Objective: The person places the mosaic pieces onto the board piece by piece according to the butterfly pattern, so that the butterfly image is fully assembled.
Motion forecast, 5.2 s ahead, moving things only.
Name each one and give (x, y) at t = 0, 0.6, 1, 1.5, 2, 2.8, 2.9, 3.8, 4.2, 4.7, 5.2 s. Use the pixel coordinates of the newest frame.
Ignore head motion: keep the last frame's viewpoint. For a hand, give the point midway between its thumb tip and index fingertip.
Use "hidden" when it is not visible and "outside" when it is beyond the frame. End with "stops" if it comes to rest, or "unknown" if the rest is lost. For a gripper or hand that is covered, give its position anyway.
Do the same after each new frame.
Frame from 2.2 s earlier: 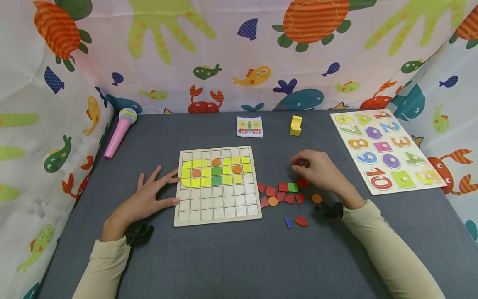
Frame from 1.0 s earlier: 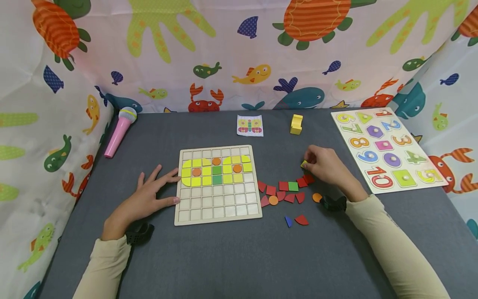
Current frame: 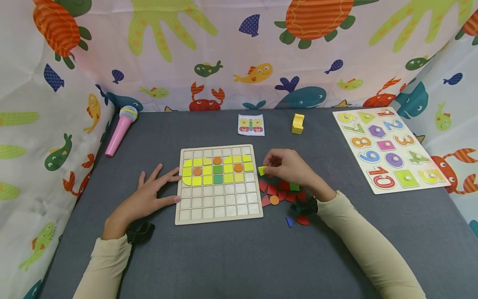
yellow quarter-circle tile: (262, 170) (249, 176) stops
red quarter-circle tile: (263, 186) (263, 186) (263, 186) (263, 186) (263, 186) (265, 181) (265, 179) (231, 180) (203, 189) (187, 191) (184, 194)
right hand: (266, 169) (252, 174) (251, 174) (251, 173) (256, 175) (266, 183) (268, 180) (232, 178) (208, 187) (191, 187) (189, 190)

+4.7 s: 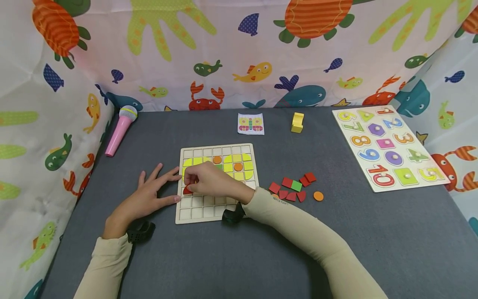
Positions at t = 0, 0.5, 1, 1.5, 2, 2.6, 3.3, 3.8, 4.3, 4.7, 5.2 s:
red square tile: (287, 183) (287, 183) (287, 183) (287, 183) (287, 183) (287, 182) (287, 182) (291, 173) (272, 173) (244, 176) (208, 187)
right hand: (191, 186) (189, 189) (189, 190) (190, 191) (207, 182) (263, 167) (284, 181) (289, 173) (273, 169) (245, 174) (212, 183)

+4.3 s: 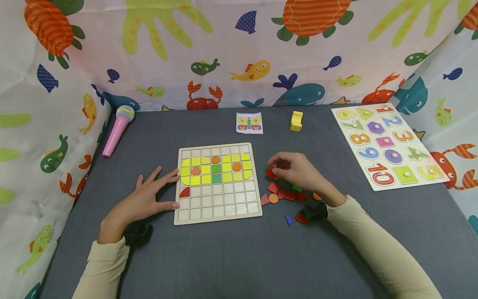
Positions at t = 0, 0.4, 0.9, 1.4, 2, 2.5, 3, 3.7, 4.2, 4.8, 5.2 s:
red square tile: (271, 173) (243, 176) (207, 187) (194, 190) stops
red square tile: (273, 188) (273, 188) (273, 188) (273, 188) (273, 188) (273, 188) (273, 188) (273, 188) (273, 185) (273, 181) (266, 176)
right hand: (272, 169) (244, 174) (211, 183) (199, 187) (200, 188) (218, 183) (257, 177) (275, 187) (274, 184) (272, 182) (267, 174)

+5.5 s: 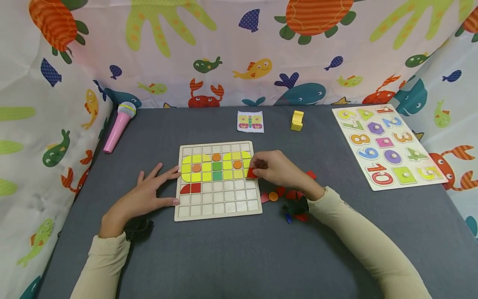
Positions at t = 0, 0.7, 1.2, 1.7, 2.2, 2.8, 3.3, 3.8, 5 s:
red square tile: (252, 173) (218, 180) (207, 185) stops
green square tile: (298, 184) (298, 184) (298, 184) (298, 184) (298, 184) (298, 184) (298, 184) (298, 184) (292, 171)
right hand: (253, 171) (219, 178) (208, 183) (208, 184) (210, 188) (228, 178) (269, 161) (296, 168) (291, 171)

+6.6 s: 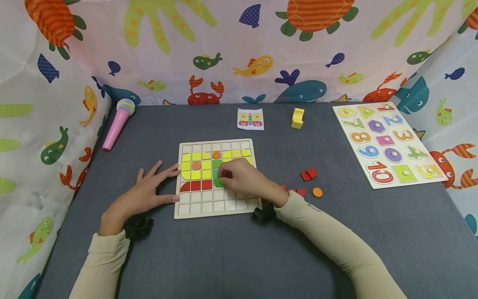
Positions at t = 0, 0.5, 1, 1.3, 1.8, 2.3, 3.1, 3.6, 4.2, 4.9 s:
red square tile: (311, 173) (311, 173) (311, 173) (311, 173) (311, 173) (311, 173) (312, 173) (314, 166) (282, 159) (233, 176)
right hand: (222, 180) (222, 182) (221, 184) (223, 185) (227, 182) (264, 171) (310, 169) (312, 168) (283, 159) (235, 173)

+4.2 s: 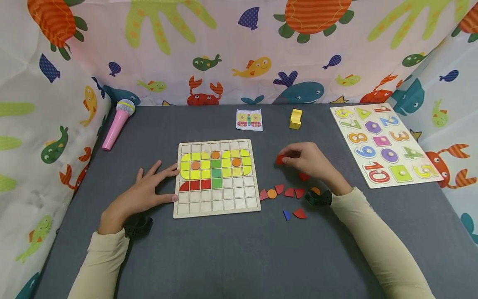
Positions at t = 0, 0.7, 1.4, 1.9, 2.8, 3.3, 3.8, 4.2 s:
red square tile: (280, 159) (231, 176) (227, 183) stops
red square tile: (304, 176) (304, 176) (304, 176) (304, 176) (304, 176) (303, 174) (301, 170) (280, 169)
right hand: (282, 159) (234, 173) (229, 182) (242, 175) (304, 170) (302, 175) (301, 169) (281, 168)

